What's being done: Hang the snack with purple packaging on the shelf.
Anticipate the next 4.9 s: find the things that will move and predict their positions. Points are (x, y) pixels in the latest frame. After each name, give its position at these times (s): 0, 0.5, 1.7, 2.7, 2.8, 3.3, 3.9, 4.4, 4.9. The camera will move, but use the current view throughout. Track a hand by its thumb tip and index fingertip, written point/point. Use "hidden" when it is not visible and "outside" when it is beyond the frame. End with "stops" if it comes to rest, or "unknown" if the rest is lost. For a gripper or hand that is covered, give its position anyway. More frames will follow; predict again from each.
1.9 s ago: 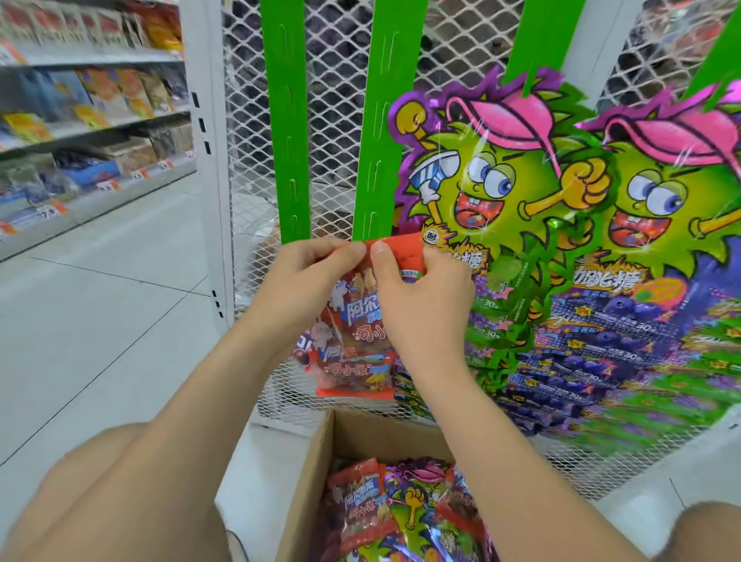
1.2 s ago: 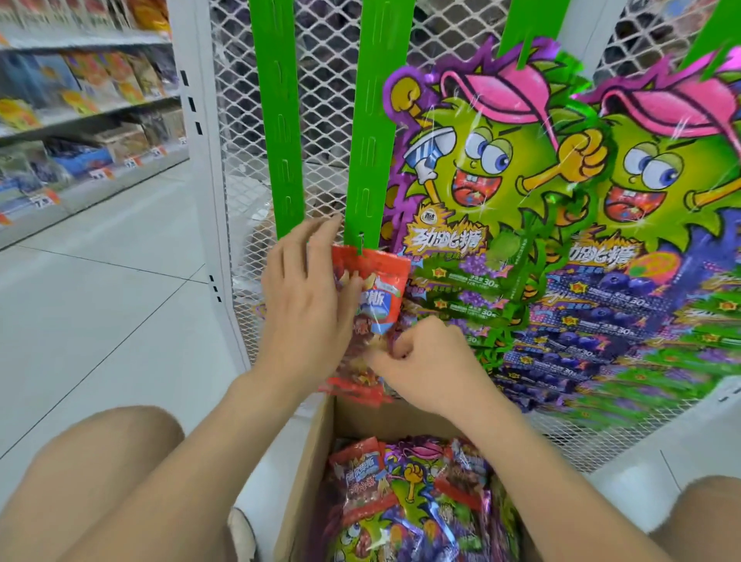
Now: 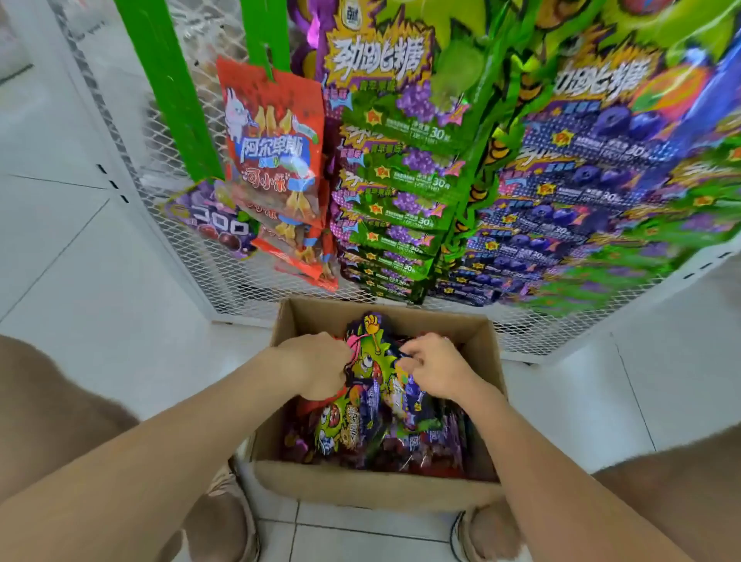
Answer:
blue monster candy bag: (380, 373) (402, 320) outside outside outside outside outside outside (619, 2)
left hand: (342, 370)/(332, 366) (382, 262)/(348, 266) unknown
right hand: (402, 362)/(402, 355) (465, 325)/(474, 314) unknown

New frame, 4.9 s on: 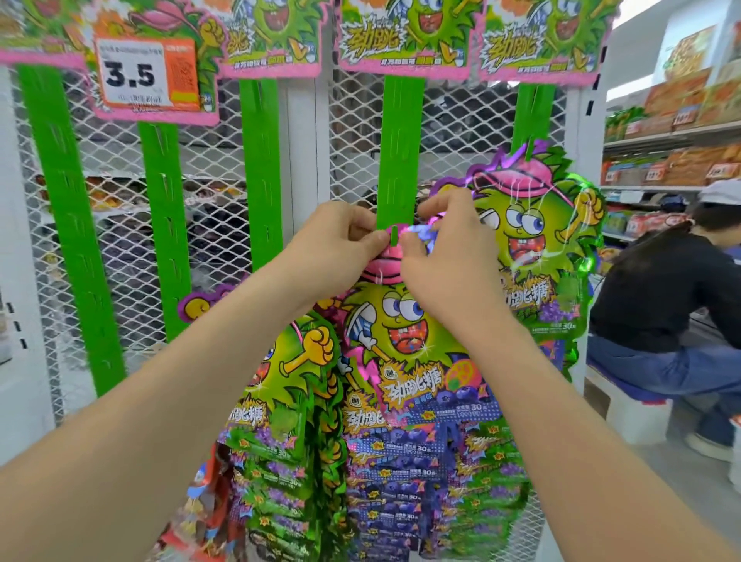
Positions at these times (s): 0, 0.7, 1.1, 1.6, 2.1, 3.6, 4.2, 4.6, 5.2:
blue monster candy bag: (408, 333) (390, 377) stops
blue monster candy bag: hidden outside outside outside outside (401, 304) (420, 257) (425, 254) (389, 289)
left hand: (386, 231)/(380, 250) outside outside outside outside (373, 217)/(374, 197) (398, 158)/(395, 176) (412, 144)/(394, 177) (380, 227)/(375, 186)
right hand: (404, 232)/(421, 210) outside outside outside outside (415, 224)/(421, 210) (415, 155)/(425, 140) (425, 143)/(441, 128) (435, 239)/(443, 216)

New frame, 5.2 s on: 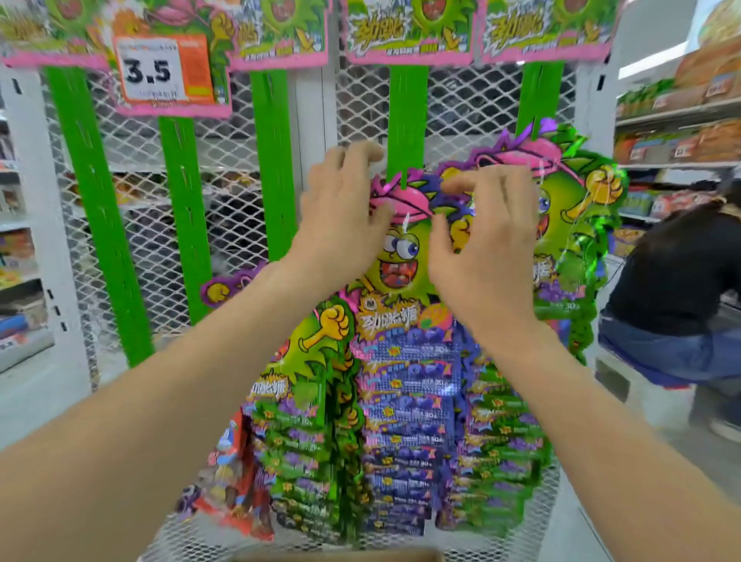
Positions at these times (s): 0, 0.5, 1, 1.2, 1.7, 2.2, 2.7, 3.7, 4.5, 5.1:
green and purple monster candy bag: hidden hidden outside outside outside (298, 528) (295, 344) (306, 290) (276, 313) (276, 313)
left hand: (388, 208)/(383, 167) outside outside outside (328, 539)/(314, 557) (305, 488)/(299, 488) (243, 242)/(266, 214) (280, 201)/(287, 205) (328, 484)/(328, 485) outside
right hand: (441, 218)/(449, 195) outside outside outside outside (324, 479)/(322, 474) (289, 248)/(290, 239) (286, 190)/(298, 178) (362, 538)/(352, 536) outside

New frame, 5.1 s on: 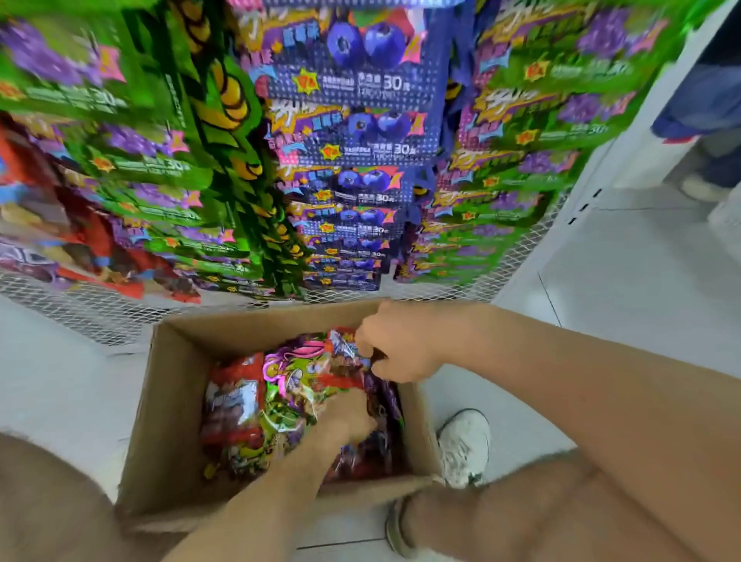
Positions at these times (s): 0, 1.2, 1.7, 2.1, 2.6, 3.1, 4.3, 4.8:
purple grape gummy pouch: hidden (112, 341) (44, 319) outside outside outside outside outside
purple grape gummy pouch: hidden hidden hidden hidden hidden hidden (320, 445) (283, 434)
left hand: (379, 421)/(361, 424) outside outside outside outside outside outside (242, 405)/(232, 410)
right hand: (380, 361)/(382, 352) (10, 287)/(8, 305) outside outside outside outside (227, 362)/(220, 371) (360, 408)/(361, 368)

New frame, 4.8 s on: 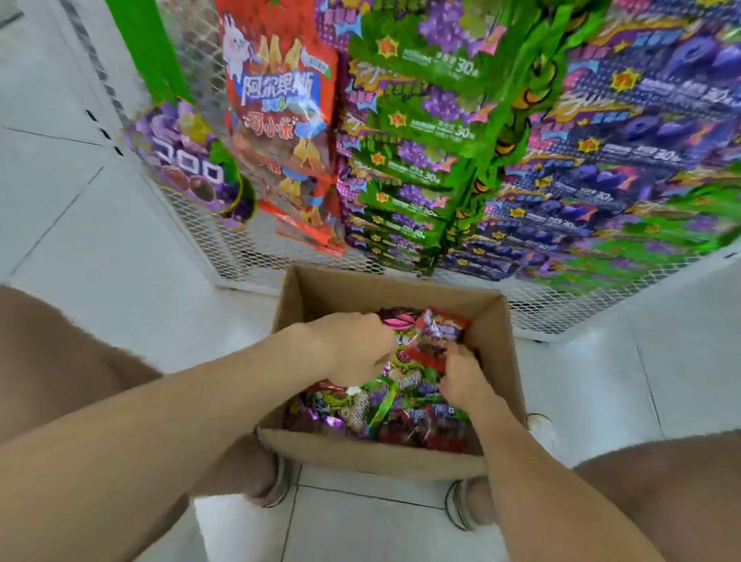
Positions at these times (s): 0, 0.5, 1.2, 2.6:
purple grape gummy pouch: (422, 387) (392, 368) (272, 253) (149, 186)
left hand: (381, 354)/(372, 356) (366, 347)/(381, 313) (261, 239)/(248, 236) (106, 3)/(146, 74)
right hand: (446, 385)/(449, 349) (398, 349)/(408, 354) (333, 210)/(318, 189) (176, 113)/(214, 152)

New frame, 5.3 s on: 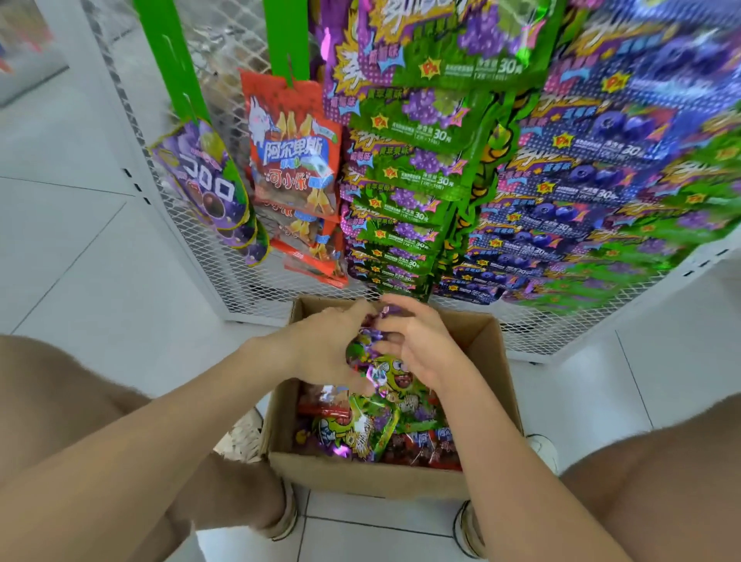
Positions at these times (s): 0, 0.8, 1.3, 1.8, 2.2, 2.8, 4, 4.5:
purple grape gummy pouch: (373, 338) (292, 280) (257, 241) (200, 162) (218, 222) (203, 184) (182, 142) (182, 142)
left hand: (365, 364)/(368, 325) (178, 136)/(157, 93) (131, 77)/(159, 138) (89, 51)/(128, 65) (99, 55)/(143, 112) (95, 54)/(143, 113) (348, 351)/(345, 358) (348, 366)/(343, 374)
right hand: (375, 327)/(377, 301) (283, 225)/(291, 260) (228, 176)/(244, 203) (144, 38)/(184, 112) (178, 123)/(222, 180) (150, 57)/(193, 119) (405, 395)/(407, 406) unknown

